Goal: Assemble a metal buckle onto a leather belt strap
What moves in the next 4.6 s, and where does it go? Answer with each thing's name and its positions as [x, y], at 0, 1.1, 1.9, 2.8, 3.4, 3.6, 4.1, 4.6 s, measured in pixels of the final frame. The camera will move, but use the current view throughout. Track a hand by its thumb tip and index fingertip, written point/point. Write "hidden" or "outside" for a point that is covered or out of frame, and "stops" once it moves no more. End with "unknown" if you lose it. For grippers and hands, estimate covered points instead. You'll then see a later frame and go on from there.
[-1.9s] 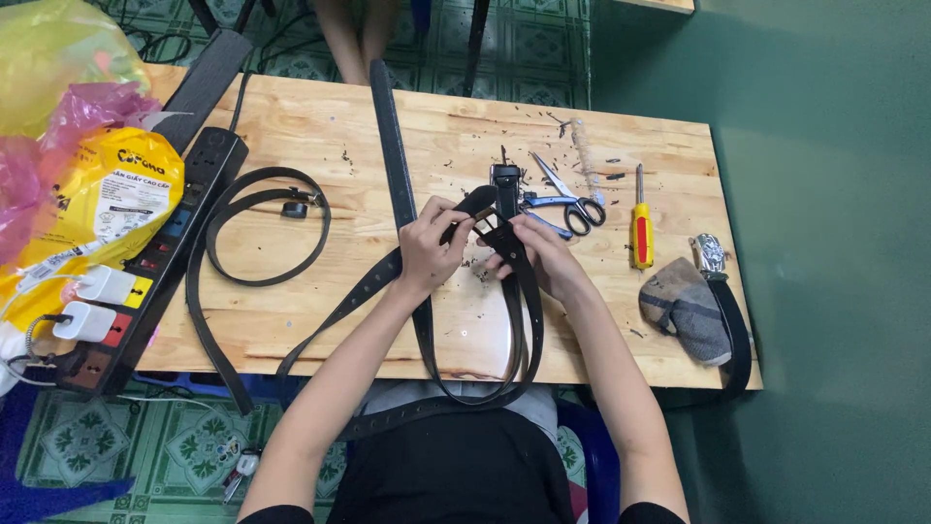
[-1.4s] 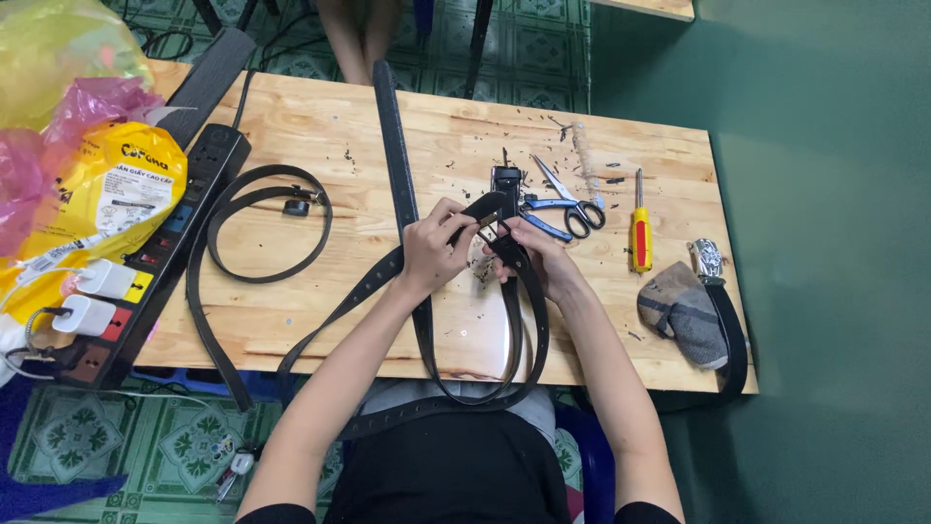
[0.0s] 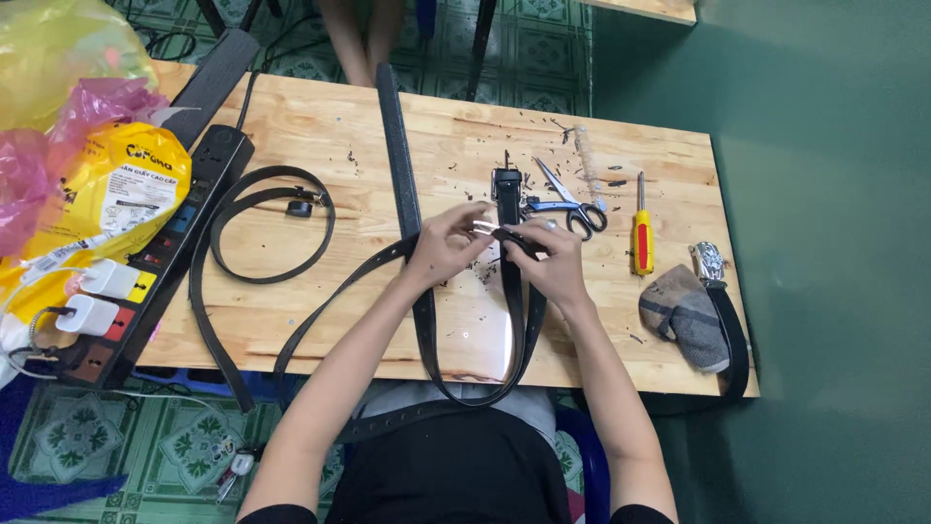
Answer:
black perforated leather belt with metal buckle: [505, 236] [491, 249] [494, 244] [485, 248] [497, 244] [497, 242] [496, 250] [501, 250]
left hand: [491, 240]/[489, 206] [502, 269]/[503, 228] [497, 253]/[492, 221] [499, 261]/[498, 233] [488, 239]/[484, 225] [488, 238]/[483, 227] [488, 246]/[489, 227] [486, 247]/[486, 223]
right hand: [509, 239]/[505, 221] [503, 255]/[503, 259] [499, 256]/[500, 249] [501, 263]/[493, 258] [499, 256]/[506, 236] [495, 255]/[504, 231] [499, 248]/[501, 236] [490, 262]/[493, 236]

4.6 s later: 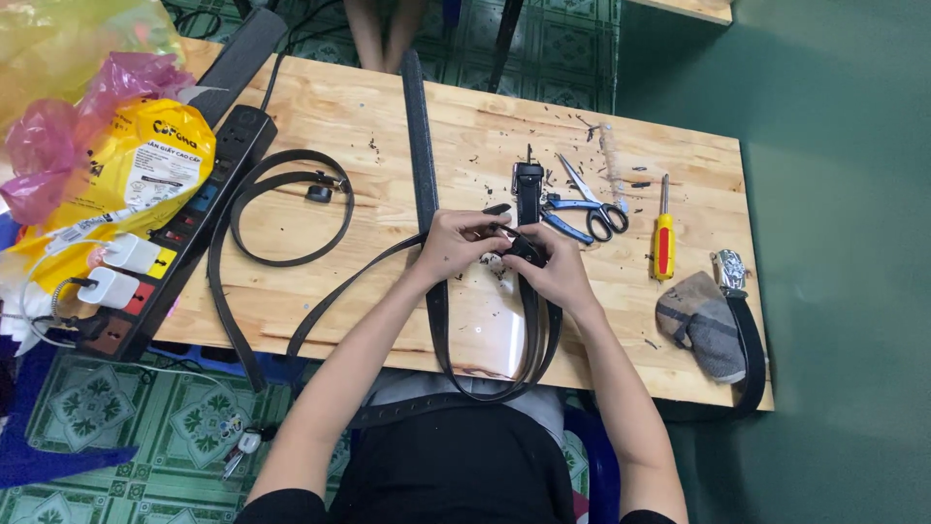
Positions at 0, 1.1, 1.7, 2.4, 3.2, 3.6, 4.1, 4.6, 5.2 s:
black perforated leather belt with metal buckle: [521, 246] [521, 242] [520, 241] [518, 245] [541, 226] [540, 226] [541, 228] [528, 248] [513, 257]
left hand: [506, 241]/[507, 218] [499, 224]/[503, 201] [501, 231]/[505, 208] [505, 244]/[506, 215] [495, 233]/[503, 208] [475, 221]/[477, 196] [493, 221]/[494, 213] [498, 235]/[502, 204] [492, 231]/[511, 213]
right hand: [508, 258]/[513, 231] [512, 254]/[519, 236] [507, 247]/[508, 234] [503, 256]/[508, 237] [528, 233]/[536, 216] [529, 233]/[539, 215] [530, 236]/[538, 216] [518, 249]/[518, 237] [509, 263]/[504, 253]

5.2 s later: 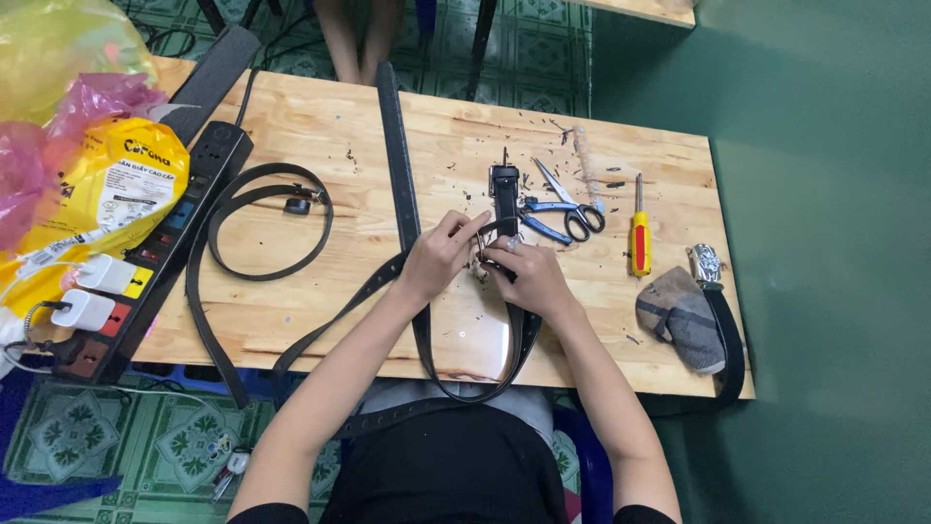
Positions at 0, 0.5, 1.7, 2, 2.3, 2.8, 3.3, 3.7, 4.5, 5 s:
black perforated leather belt with metal buckle: [493, 261] [500, 254] [507, 244] [507, 242] [506, 243] [499, 262] [504, 282] [492, 281] [461, 254] [476, 302]
left hand: [471, 236]/[489, 217] [476, 243]/[480, 226] [483, 239]/[484, 229] [481, 249]/[483, 237] [477, 248]/[478, 237] [473, 259]/[478, 259] [471, 275]/[477, 275] [483, 302]/[465, 286] [445, 263]/[428, 257] [433, 311]/[464, 289]
right hand: [489, 266]/[484, 257] [494, 260]/[488, 249] [501, 248]/[497, 234] [506, 244]/[503, 232] [503, 245]/[506, 230] [509, 280]/[529, 228] [491, 306]/[497, 268] [510, 293]/[515, 273] [511, 364]/[503, 277] [528, 326]/[541, 260]

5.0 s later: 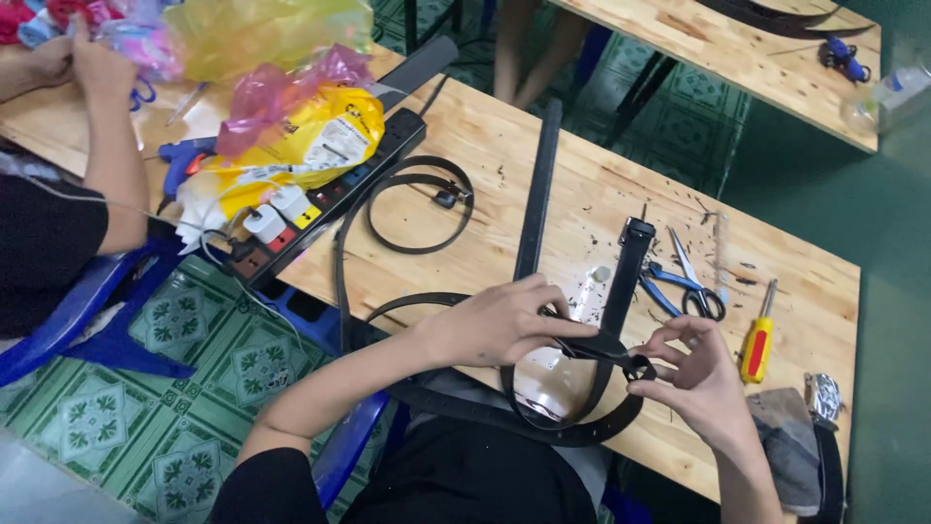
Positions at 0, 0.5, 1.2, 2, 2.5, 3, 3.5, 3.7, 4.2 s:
black perforated leather belt with metal buckle: [594, 346] [587, 366] [588, 366] [593, 357] [591, 353] [592, 361] [587, 390] [578, 386] [591, 381]
left hand: [554, 340]/[596, 331] [549, 356]/[595, 357] [567, 356]/[588, 347] [583, 372]/[599, 333] [584, 376]/[605, 314] [584, 373]/[619, 333] [546, 361]/[596, 353] [566, 352]/[589, 354] [590, 362]/[612, 353]
right hand: [634, 388]/[667, 331] [602, 394]/[630, 364] [593, 381]/[598, 349] [625, 371]/[624, 369] [649, 373]/[653, 381] [631, 373]/[628, 381] [611, 417]/[615, 388] [595, 391]/[600, 375] [597, 368]/[602, 366]

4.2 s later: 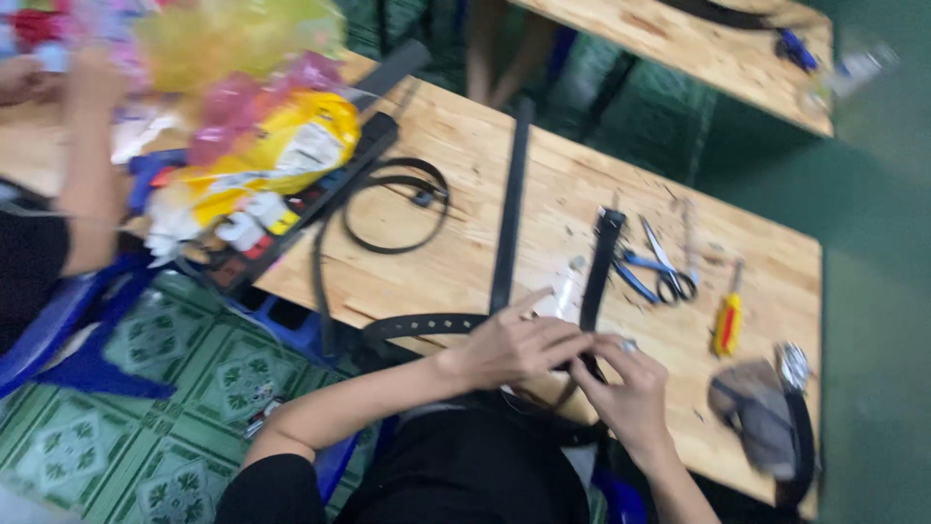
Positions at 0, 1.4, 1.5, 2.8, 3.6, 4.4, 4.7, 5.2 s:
black perforated leather belt with metal buckle: [570, 364] [589, 350] [590, 348] [575, 349] [542, 362] [533, 353] [544, 336] [553, 351]
left hand: [567, 346]/[588, 335] [575, 349]/[566, 345] [579, 354]/[563, 351] [576, 359]/[564, 360] [528, 351]/[546, 341] [507, 329]/[527, 323] [505, 303]/[525, 303] [531, 325]/[551, 315]
right hand: [576, 352]/[580, 349] [577, 328]/[581, 336] [577, 327]/[581, 333] [566, 348]/[575, 335] [554, 357]/[548, 355] [548, 363]/[552, 340] [562, 379]/[577, 322] [572, 317]/[581, 311]

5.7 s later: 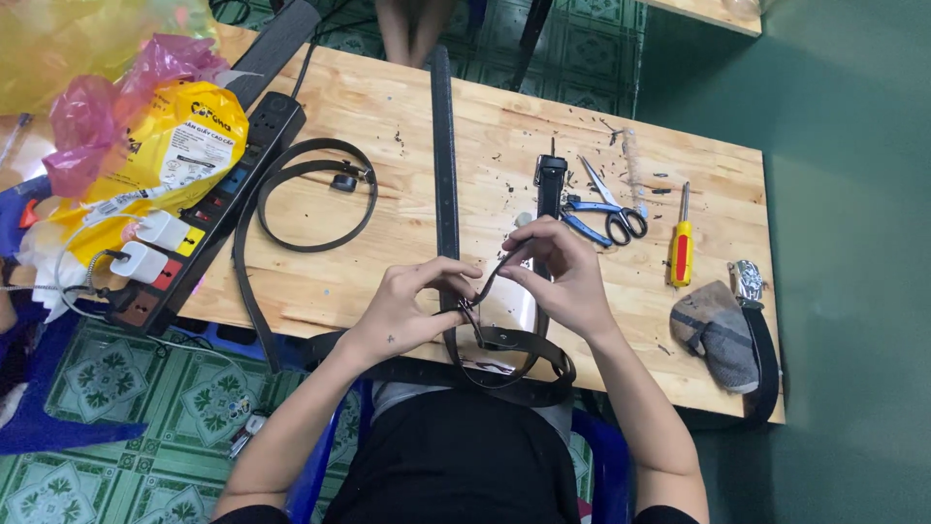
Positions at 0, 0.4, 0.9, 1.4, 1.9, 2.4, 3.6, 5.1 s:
black perforated leather belt with metal buckle: [496, 336] [502, 307] [516, 248] [525, 240] [539, 241] [592, 203] [610, 205] [550, 223]
left hand: [470, 318]/[483, 278] [470, 289]/[482, 268] [505, 220]/[515, 206] [500, 220]/[498, 204] [513, 240]/[514, 218] [508, 284]/[506, 260] [503, 169]/[492, 140] [526, 220]/[519, 179]
right hand: [500, 269]/[511, 238] [519, 244]/[545, 240] [500, 257]/[521, 223] [516, 248]/[522, 215] [537, 233]/[536, 216] [597, 196]/[598, 186] [611, 182]/[614, 178] [537, 221]/[534, 214]

